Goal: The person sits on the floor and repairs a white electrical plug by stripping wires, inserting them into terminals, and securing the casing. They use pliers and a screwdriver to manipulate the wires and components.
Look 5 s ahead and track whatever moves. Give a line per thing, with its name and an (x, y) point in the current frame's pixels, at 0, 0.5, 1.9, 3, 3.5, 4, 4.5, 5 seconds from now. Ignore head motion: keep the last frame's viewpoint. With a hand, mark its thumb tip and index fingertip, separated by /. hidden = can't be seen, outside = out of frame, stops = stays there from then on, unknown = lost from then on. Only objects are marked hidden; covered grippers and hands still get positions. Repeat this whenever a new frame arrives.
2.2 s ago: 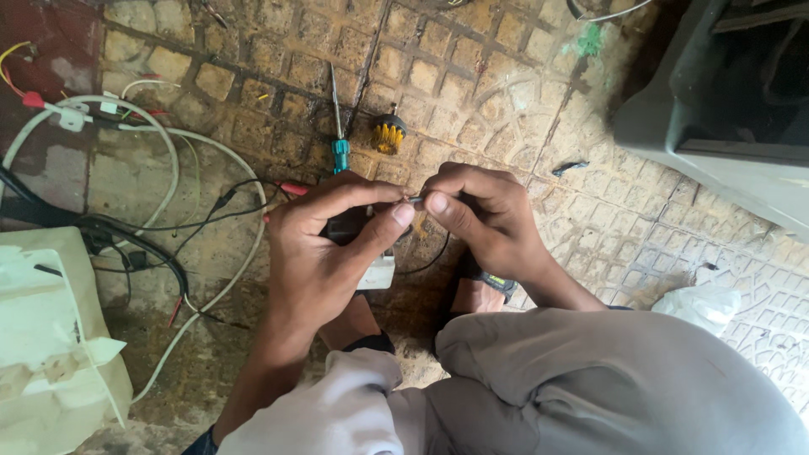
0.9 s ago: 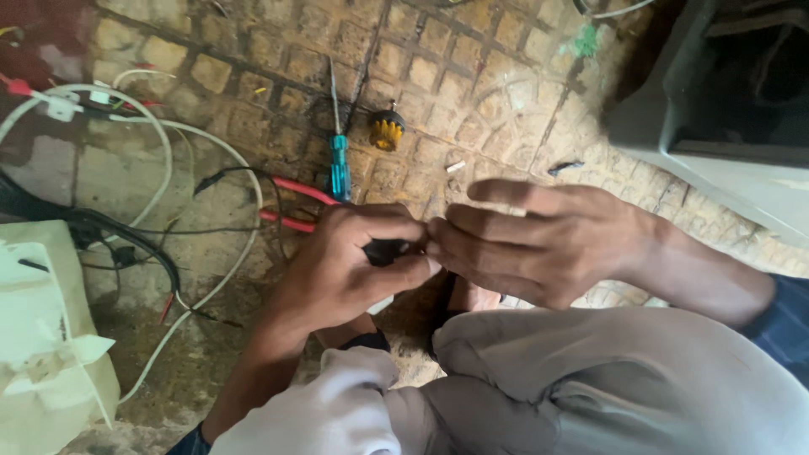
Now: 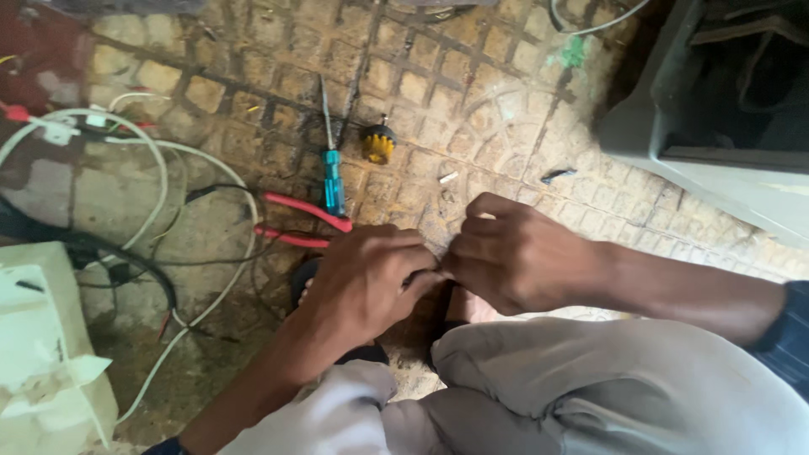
white and black electrical plug with wires: (411, 278) hidden hidden hidden (393, 249) (397, 253) (393, 257) (385, 258)
strip of black electrical tape: (557, 174) (557, 174) (557, 174) (557, 174) (545, 176) (456, 207) (428, 202) (422, 218)
left hand: (432, 278)/(422, 271) (400, 262)/(409, 259) (393, 255)/(403, 246) (402, 263)/(406, 252) (422, 245)/(408, 230) (440, 232)/(416, 222) (426, 227)/(417, 218) (421, 226)/(407, 214)
right hand: (461, 280)/(455, 268) (455, 253)/(451, 228) (436, 256)/(433, 233) (443, 258)/(424, 262) (552, 176)/(549, 174) (462, 217)/(462, 202) (433, 210)/(435, 206) (430, 225)/(413, 217)

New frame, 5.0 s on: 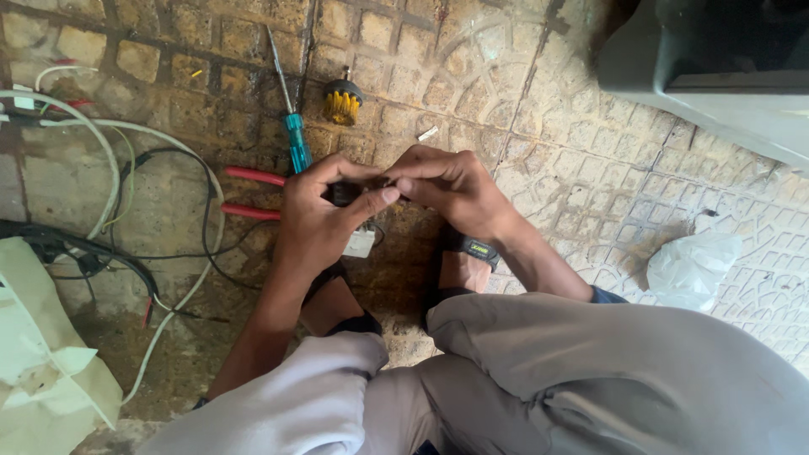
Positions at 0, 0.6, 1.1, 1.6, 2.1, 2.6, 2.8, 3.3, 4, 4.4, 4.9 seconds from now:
white and black electrical plug with wires: (355, 230) (350, 199) (349, 228) (356, 229) (357, 195) (365, 202) (368, 203) (371, 209) (363, 200) (364, 203) (364, 233)
strip of black electrical tape: (391, 183) (390, 184) (396, 191) (400, 193) (399, 186) (407, 177) (411, 175) (408, 183) (401, 180) (398, 167) (401, 178)
left hand: (391, 192)/(376, 180) (389, 186)/(374, 178) (378, 182)/(375, 176) (378, 187)/(377, 171) (386, 181)/(380, 170) (393, 194)/(388, 190) (399, 202)/(389, 187) (401, 206)/(388, 182) (392, 189)/(386, 178) (396, 192)/(389, 183) (399, 205)/(396, 196)
right hand: (403, 190)/(382, 182) (395, 185)/(384, 174) (390, 175)/(383, 172) (392, 180)/(383, 176) (416, 193)/(408, 172) (422, 197)/(404, 178) (407, 193)/(399, 182) (409, 177)/(398, 165) (405, 197)/(407, 187) (447, 153)/(434, 160) (409, 193)/(405, 179)

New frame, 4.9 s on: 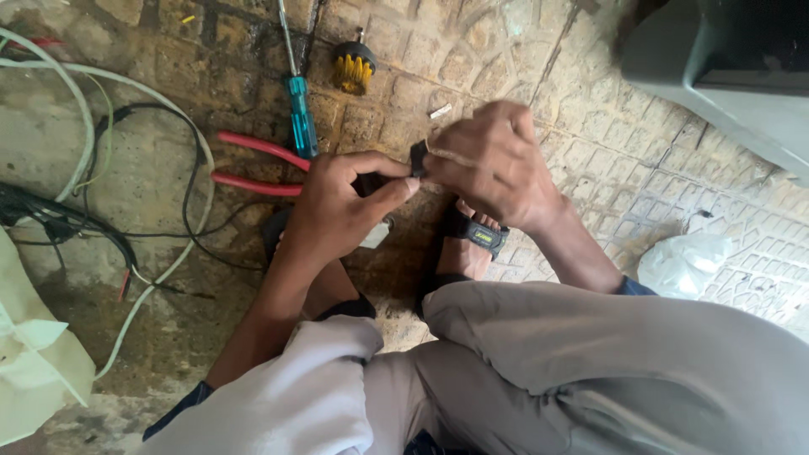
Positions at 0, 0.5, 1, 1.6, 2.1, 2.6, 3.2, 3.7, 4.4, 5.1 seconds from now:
white and black electrical plug with wires: (372, 215) (384, 193) (382, 188) (387, 189) hidden hidden hidden hidden (285, 151) (195, 137)
strip of black electrical tape: (418, 158) (416, 183) (414, 180) (415, 187) (425, 196) (410, 198) (410, 188) hidden hidden hidden
left hand: (412, 187)/(407, 176) (414, 194)/(399, 171) (408, 186)/(405, 142) (411, 189)/(404, 147) (416, 201)/(411, 174) (413, 200)/(405, 163) (408, 197)/(405, 150) (392, 202)/(383, 150) (317, 115)/(292, 88) (150, 78)/(180, 74)
right hand: (422, 175)/(422, 160) (424, 186)/(425, 183) (430, 171)/(421, 178) (429, 172)/(426, 175) (423, 185)/(428, 187) (432, 202)/(423, 189) (439, 195)/(415, 172) (412, 194)/(395, 187) (332, 66)/(332, 89) (250, 75)/(259, 68)

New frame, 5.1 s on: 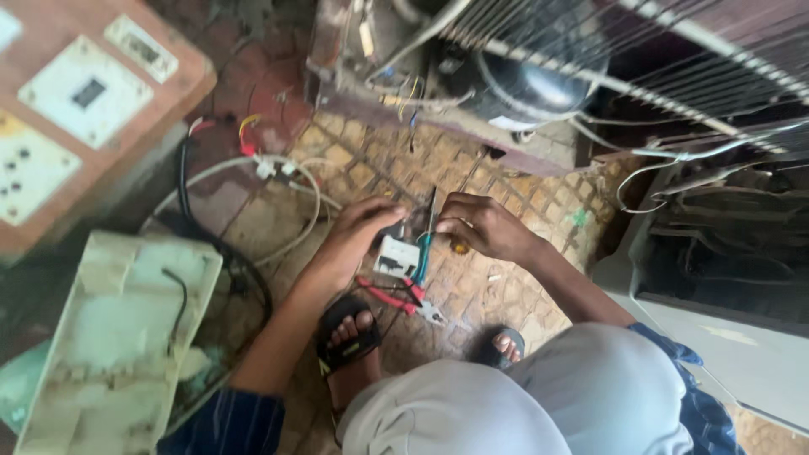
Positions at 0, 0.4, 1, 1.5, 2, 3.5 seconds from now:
white and black electrical plug with wires: (397, 250) (408, 215) (416, 182) (440, 94) (416, 100) (464, 93)
left hand: (397, 217)/(403, 219) (395, 191)/(409, 173) (402, 181)/(427, 135) (415, 116)/(432, 66) (412, 130)/(412, 75) (471, 118)/(475, 75)
right hand: (441, 229)/(443, 227) (455, 199)/(455, 205) (461, 177)/(457, 160) (433, 182)/(442, 144) (454, 189)/(463, 165) (471, 181)/(472, 125)

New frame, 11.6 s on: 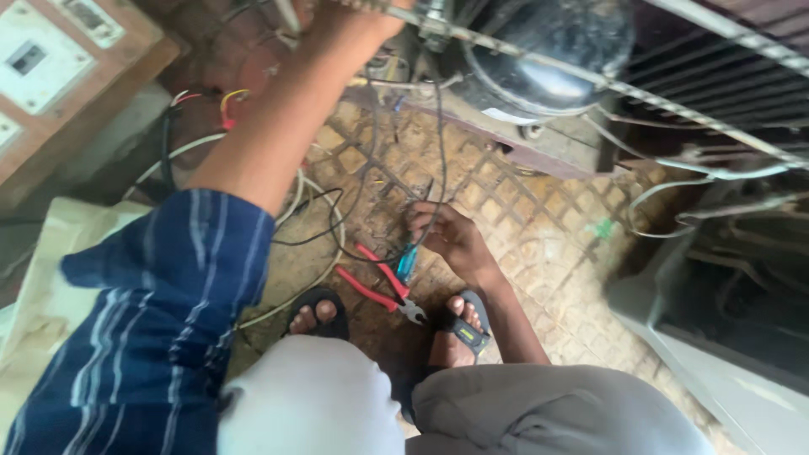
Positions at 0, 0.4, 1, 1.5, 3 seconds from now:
right hand: (420, 242)/(414, 208) (415, 231)/(410, 201) (445, 247)/(434, 224) (450, 227)/(421, 221) (474, 247)/(458, 232)

